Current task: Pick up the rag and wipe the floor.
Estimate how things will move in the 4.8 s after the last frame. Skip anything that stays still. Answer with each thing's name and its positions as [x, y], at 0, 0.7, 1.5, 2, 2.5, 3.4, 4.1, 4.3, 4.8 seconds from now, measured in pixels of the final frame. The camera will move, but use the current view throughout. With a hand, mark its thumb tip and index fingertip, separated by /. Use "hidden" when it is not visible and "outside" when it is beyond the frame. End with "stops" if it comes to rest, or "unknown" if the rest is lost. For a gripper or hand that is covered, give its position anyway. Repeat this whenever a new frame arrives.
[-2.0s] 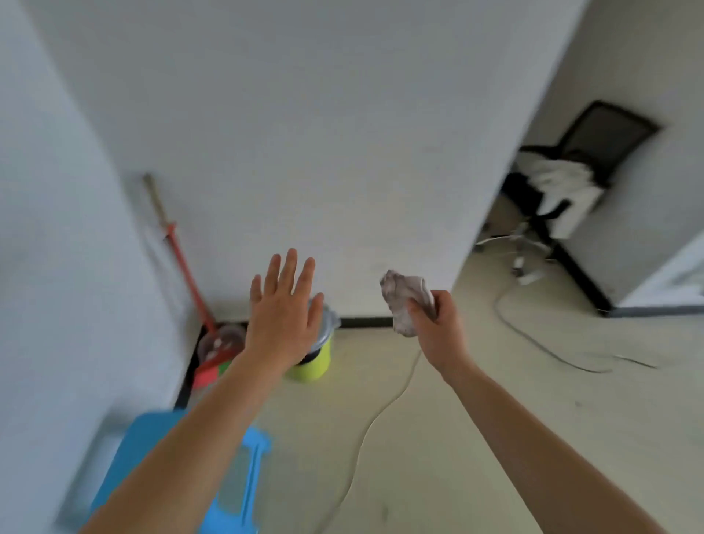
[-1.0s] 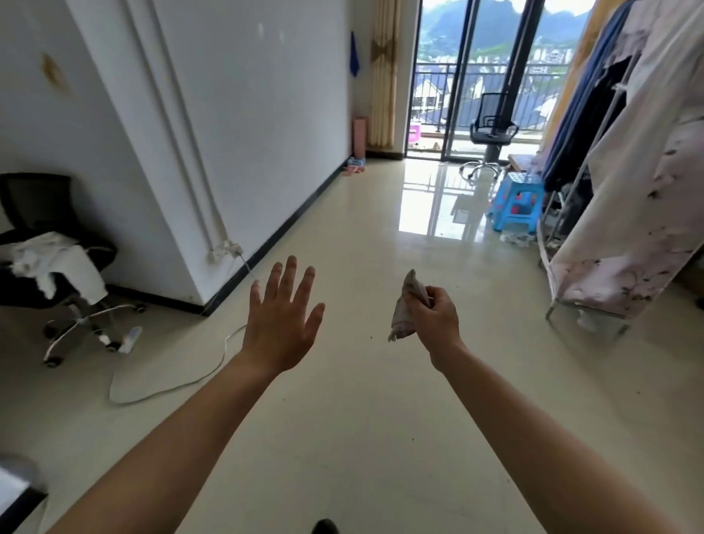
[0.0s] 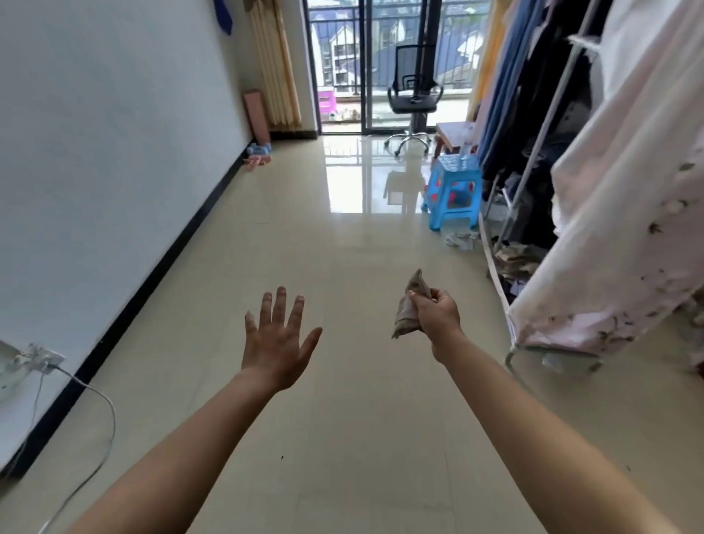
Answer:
small pale gray rag: [410, 304] [385, 149] [379, 89] [368, 67] [342, 83] [336, 162] [331, 188] [329, 188] [339, 191]
left hand: [317, 326]/[296, 295] [347, 146]/[336, 133] [358, 87]/[346, 83] [348, 71]/[339, 66] [331, 87]/[320, 86] [333, 172]/[326, 175] [329, 200]/[322, 201] stops
right hand: [409, 293]/[415, 294] [384, 140]/[387, 144] [379, 84]/[380, 87] [365, 61]/[368, 67] [339, 80]/[341, 83] [335, 161]/[336, 161] [333, 192]/[329, 191] [331, 192]/[326, 190] [340, 195]/[336, 194]

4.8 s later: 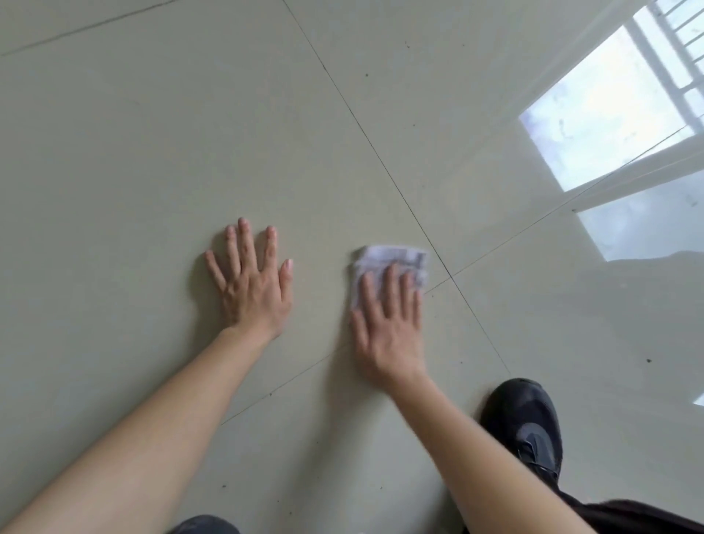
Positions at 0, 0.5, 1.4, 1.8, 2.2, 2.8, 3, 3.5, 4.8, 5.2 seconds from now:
small pale gray rag: [389, 281] [339, 233] [288, 224] [258, 188] [321, 81] [295, 50] [185, 75] outside [69, 42] outside
left hand: [284, 263]/[267, 232] [184, 262]/[155, 233] [179, 249]/[148, 221] [181, 250]/[150, 221] [181, 249]/[149, 220] [133, 177]/[103, 154] [132, 176]/[103, 155] [142, 178]/[101, 150] outside outside
right hand: [358, 309]/[371, 272] [319, 273]/[319, 231] [304, 261]/[285, 240] [265, 230]/[248, 203] [291, 106]/[298, 75] [267, 77]/[273, 46] [174, 110]/[164, 77] [191, 17]/outside [42, 73]/[49, 40] outside

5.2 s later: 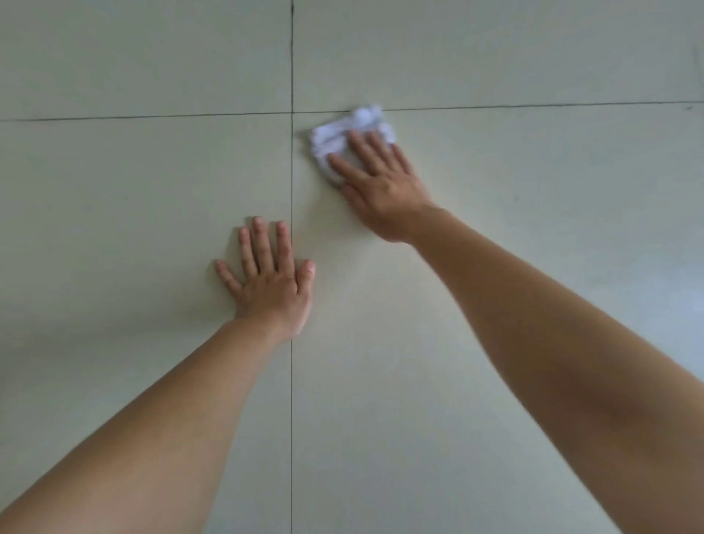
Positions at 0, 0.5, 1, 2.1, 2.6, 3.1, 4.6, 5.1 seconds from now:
small pale gray rag: [354, 146] [386, 282] [361, 205] [446, 395] outside [534, 439] [216, 427] [259, 342]
left hand: [304, 259]/[276, 221] [300, 258]/[279, 222] [217, 400]/[218, 340] [271, 440]/[274, 382] [301, 439]/[297, 386] [280, 442]/[294, 377] [106, 364]/[103, 316] [110, 362]/[105, 311]
right hand: [345, 182]/[337, 154] [375, 337]/[362, 296] [339, 246]/[336, 208] [451, 449]/[436, 410] outside [494, 492]/[505, 433] [182, 467]/[208, 422] [227, 364]/[261, 324]

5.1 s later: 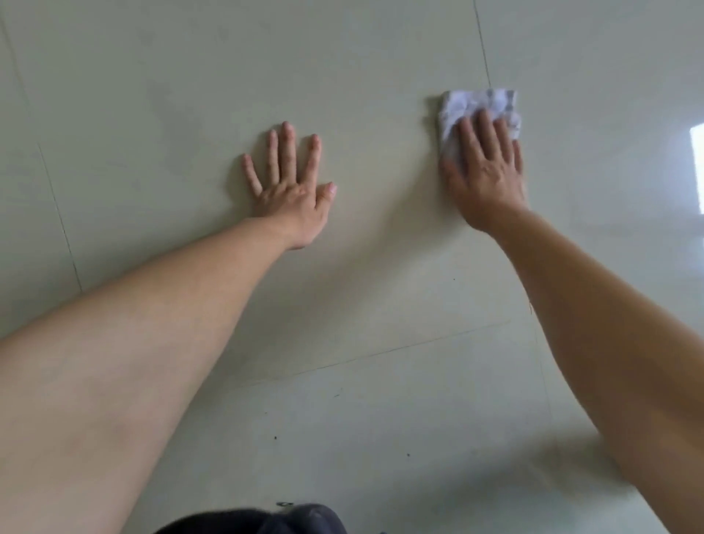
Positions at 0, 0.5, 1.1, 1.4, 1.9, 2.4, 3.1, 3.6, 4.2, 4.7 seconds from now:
small pale gray rag: [480, 127] [261, 350] [206, 329] [187, 262] [134, 375] [262, 187] [96, 98] [17, 1] [163, 74] [326, 21]
left hand: [329, 184]/[311, 137] [195, 215]/[188, 195] [120, 251]/[118, 219] [38, 266]/[12, 235] [18, 286]/[14, 237] [30, 282]/[10, 233] [34, 190]/outside [35, 192]/outside [35, 191]/outside [111, 166]/[85, 142]
right hand: [450, 156]/[467, 118] [277, 383]/[253, 360] [218, 371]/[191, 345] [207, 297]/[186, 273] [164, 408]/[135, 401] [273, 237]/[253, 203] [105, 144]/[78, 108] [19, 54]/outside [173, 129]/[162, 102] [298, 55]/[300, 14]

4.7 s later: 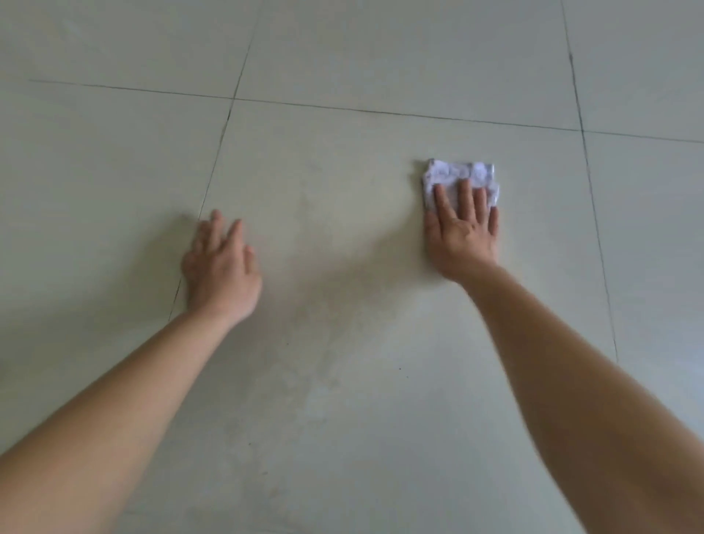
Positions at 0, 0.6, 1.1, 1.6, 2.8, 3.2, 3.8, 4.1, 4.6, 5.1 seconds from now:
small pale gray rag: [461, 193] [543, 168] [494, 129] [382, 287] [296, 347] [104, 408] [145, 226] [43, 410] [101, 254] [68, 246]
left hand: [245, 248]/[234, 224] [339, 255]/[337, 229] [337, 257]/[332, 230] [303, 268]/[305, 255] [119, 371]/[142, 349] outside/[43, 310] [9, 335]/[35, 302] outside outside outside
right hand: [429, 209]/[439, 182] [508, 178]/[523, 159] [469, 152]/[472, 136] [362, 334]/[361, 298] [260, 391]/[276, 367] [93, 481]/[92, 413] [123, 255]/[134, 222] [36, 471]/[19, 430] [72, 288]/[82, 255] [45, 272]/[47, 245]

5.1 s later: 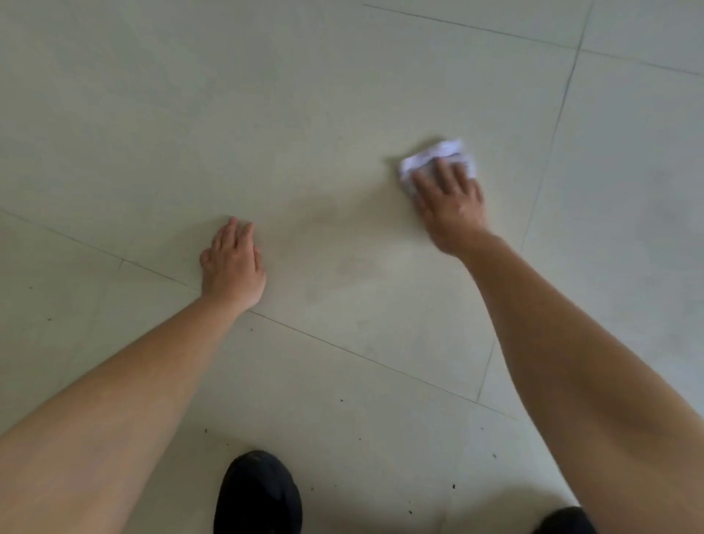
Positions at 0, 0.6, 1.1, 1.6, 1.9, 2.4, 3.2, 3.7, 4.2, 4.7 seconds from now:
small pale gray rag: [438, 174] [342, 187] [228, 264] [159, 246] [185, 144] [287, 94] [245, 48] [350, 11] [373, 27] [323, 163]
left hand: [251, 249]/[247, 226] [189, 187]/[190, 161] [121, 205]/[119, 187] [101, 213]/[115, 182] [101, 211]/[117, 184] [181, 132]/[166, 106] [192, 136]/[179, 113] [191, 134]/[180, 114] [189, 134]/[179, 115] [189, 134]/[179, 128]
right hand: [416, 194]/[409, 170] [340, 216]/[326, 194] [251, 280]/[222, 272] [186, 272]/[149, 260] [191, 174]/[166, 148] [283, 119]/[276, 98] [250, 81]/[240, 65] [327, 30]/[333, 27] [359, 69]/[359, 45] [330, 214]/[315, 180]

